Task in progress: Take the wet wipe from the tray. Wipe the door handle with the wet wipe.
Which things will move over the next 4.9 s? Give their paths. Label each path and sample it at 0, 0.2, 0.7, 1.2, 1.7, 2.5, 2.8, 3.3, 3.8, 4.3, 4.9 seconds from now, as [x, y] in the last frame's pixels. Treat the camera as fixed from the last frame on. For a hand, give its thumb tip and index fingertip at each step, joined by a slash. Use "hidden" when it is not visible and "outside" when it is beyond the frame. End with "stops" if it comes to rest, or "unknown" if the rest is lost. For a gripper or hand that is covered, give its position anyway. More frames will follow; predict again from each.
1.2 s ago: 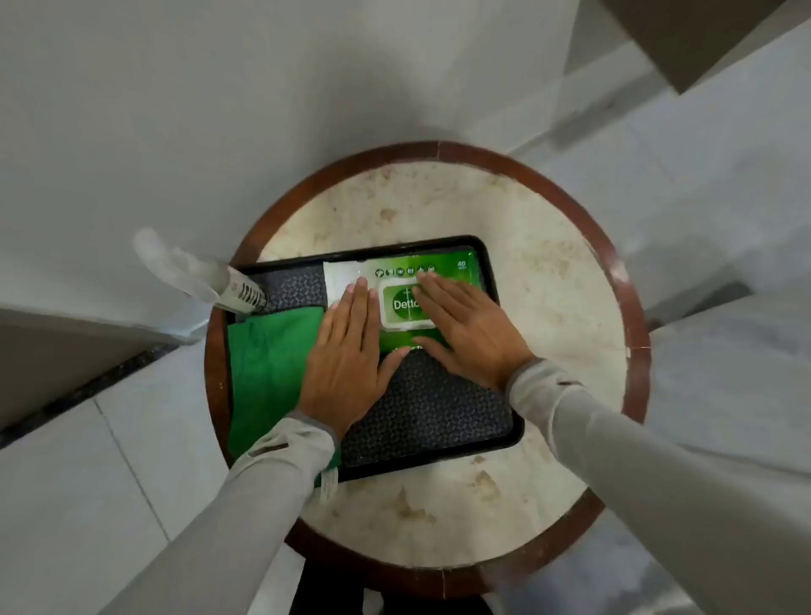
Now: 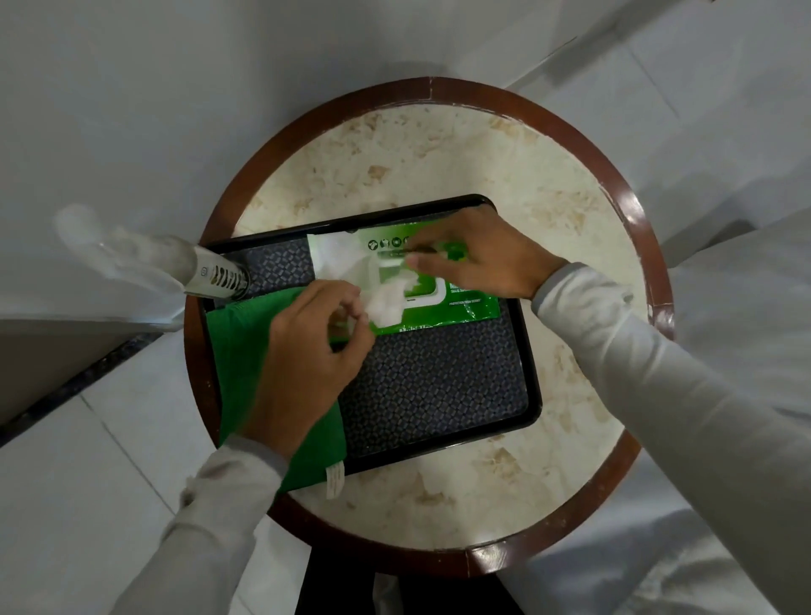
white wet wipe: [387, 299] [360, 321] [271, 238] hidden hidden hidden hidden hidden hidden hidden hidden
left hand: [356, 319]/[353, 315] [333, 330]/[332, 324] [179, 179]/[173, 113] unknown
right hand: [409, 258]/[411, 257] [418, 310]/[416, 276] [250, 82]/[251, 86] unknown

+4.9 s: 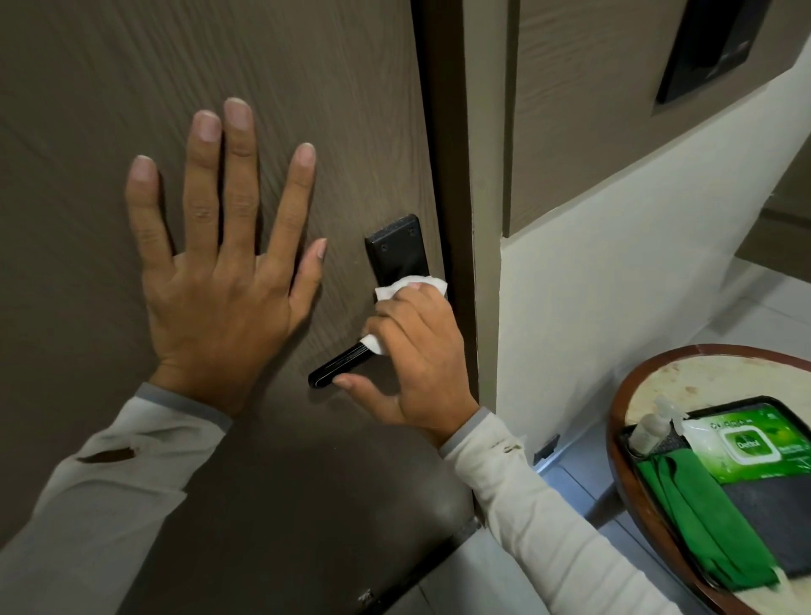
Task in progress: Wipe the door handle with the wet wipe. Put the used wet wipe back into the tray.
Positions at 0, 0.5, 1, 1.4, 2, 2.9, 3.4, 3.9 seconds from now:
white wet wipe: [403, 304] [326, 355] [385, 341] [421, 315] [347, 346] [313, 411] [730, 308] outside
left hand: [307, 229]/[278, 142] [305, 227]/[276, 140] [303, 229]/[275, 144] [304, 228]/[274, 143] [303, 227]/[274, 141] [306, 223]/[276, 151] [709, 328]/[687, 334] outside
right hand: [342, 358]/[374, 322] [295, 415]/[295, 367] [302, 412]/[385, 327] [342, 363]/[430, 298] [310, 379]/[302, 358] [313, 428]/[292, 395] [767, 292]/[735, 290] outside

